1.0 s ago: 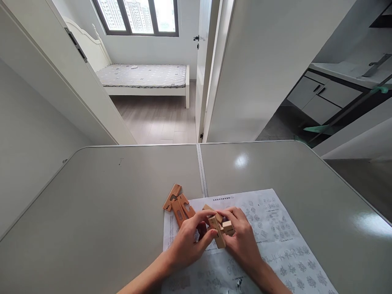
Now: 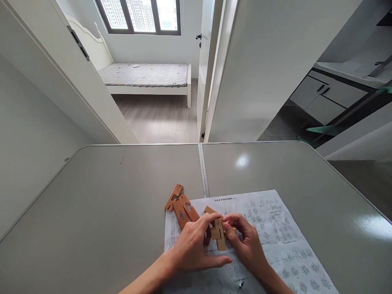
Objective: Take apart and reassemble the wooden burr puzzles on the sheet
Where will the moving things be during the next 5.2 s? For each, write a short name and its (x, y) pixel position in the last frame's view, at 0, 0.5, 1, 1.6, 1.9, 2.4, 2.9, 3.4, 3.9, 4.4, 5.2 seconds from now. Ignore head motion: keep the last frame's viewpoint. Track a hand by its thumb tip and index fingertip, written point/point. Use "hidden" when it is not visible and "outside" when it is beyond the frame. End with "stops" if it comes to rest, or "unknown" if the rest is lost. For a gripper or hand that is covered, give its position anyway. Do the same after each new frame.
light notched wooden stick: (220, 234) (219, 239) (217, 239) (222, 251) (225, 254) (221, 256) (219, 254) (221, 251) (220, 241) (216, 226) (217, 229)
light notched wooden stick: (216, 234) (214, 239) (213, 237) (226, 242) (228, 237) (225, 244) (225, 244) (225, 240) (225, 232) (226, 208) (220, 204)
left hand: (227, 261)/(222, 218) (228, 261)/(224, 223) (228, 261)/(222, 223) (216, 233)/(220, 234) (217, 236)/(217, 239) (216, 235)/(211, 242) (217, 232)/(215, 236) (220, 239)/(213, 240) (217, 237)/(209, 236) (213, 229)/(212, 224) (215, 229)/(214, 230)
right hand: (224, 224)/(223, 226) (225, 228)/(224, 230) (225, 226)/(224, 229) (226, 231)/(228, 235) (230, 236)/(229, 236) (222, 253)/(229, 245) (218, 250)/(228, 244) (225, 246)/(228, 240) (224, 234)/(230, 233) (236, 207)/(234, 208) (227, 213)/(225, 210)

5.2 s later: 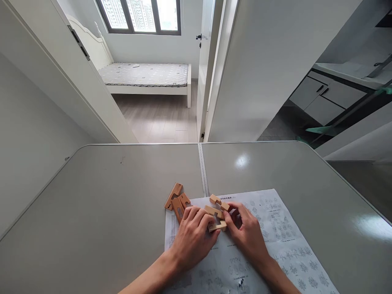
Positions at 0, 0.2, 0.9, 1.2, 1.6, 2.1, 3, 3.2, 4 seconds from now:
light notched wooden stick: (217, 227) (217, 226) (212, 219) (211, 224) (208, 220) stops
left hand: (215, 228)/(213, 228) (214, 226)/(214, 226) (202, 217)/(211, 215) (203, 219)/(213, 218) (213, 241)/(224, 248) (216, 254)/(223, 262) (216, 251)/(223, 257) stops
right hand: (226, 212)/(225, 209) (227, 212)/(224, 208) (225, 215)/(223, 210) (223, 218)/(221, 213) (224, 215)/(222, 217) (225, 213)/(227, 222) stops

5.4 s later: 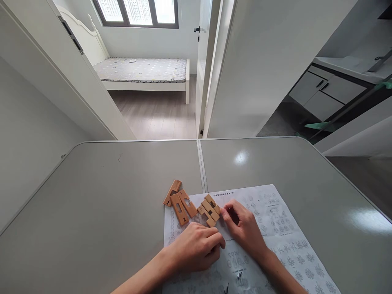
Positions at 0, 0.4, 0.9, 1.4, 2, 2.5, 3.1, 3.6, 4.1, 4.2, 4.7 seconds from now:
reddish slotted wooden plank: (173, 193) (173, 193) (173, 193) (173, 193) (173, 193) (173, 193) (173, 193) hidden hidden hidden (172, 225)
reddish slotted wooden plank: (187, 203) (187, 203) (187, 203) (187, 203) (187, 203) (187, 203) (187, 203) (186, 199) (184, 219) (184, 224) (182, 253)
left hand: (214, 244)/(221, 250) (215, 244)/(221, 249) (214, 244)/(221, 250) (214, 244)/(221, 250) (214, 244)/(221, 250) (214, 245)/(221, 250) (206, 224)/(213, 230) (192, 196)/(191, 185) (188, 204)/(187, 187) (188, 211)/(187, 192) (160, 238)/(160, 227)
right hand: (223, 209)/(226, 218) (223, 209)/(226, 218) (223, 209)/(225, 218) (223, 209)/(226, 218) (223, 209)/(226, 218) (223, 209)/(226, 218) (223, 211)/(223, 212) (223, 211)/(222, 209) (224, 210)/(222, 208) (225, 209)/(222, 208) (227, 211)/(224, 212)

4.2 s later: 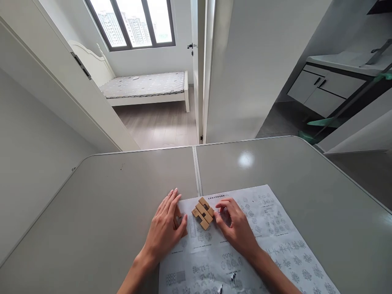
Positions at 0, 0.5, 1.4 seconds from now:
reddish slotted wooden plank: (174, 212) (174, 212) (167, 264)
reddish slotted wooden plank: (180, 227) (178, 255) (177, 244)
left hand: (184, 215)/(183, 197) (157, 240)/(158, 230) (164, 232)/(160, 238)
right hand: (218, 212)/(216, 211) (220, 213)/(216, 214) (168, 285)/(170, 268)

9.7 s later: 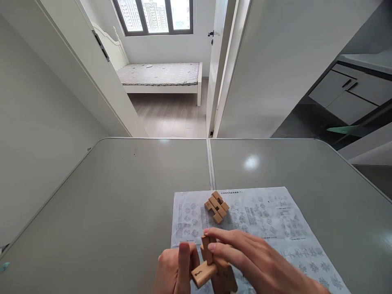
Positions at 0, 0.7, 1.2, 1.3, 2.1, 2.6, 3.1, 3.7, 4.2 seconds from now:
reddish slotted wooden plank: (208, 249) (279, 195) (281, 188) (281, 187) (282, 191) stops
reddish slotted wooden plank: (203, 274) (287, 198) (290, 194) stops
reddish slotted wooden plank: (225, 276) (274, 193) (282, 194) (282, 192) stops
left hand: (186, 245)/(195, 283) (190, 200)/(180, 217) (188, 185)/(182, 200) (187, 185)/(182, 200) (191, 189)/(184, 203) stops
right hand: (223, 284)/(211, 252) (274, 207)/(287, 186) (279, 196)/(292, 184) (281, 194)/(293, 184) (212, 222)/(213, 187) (213, 218)/(212, 189) (215, 214)/(212, 189) stops

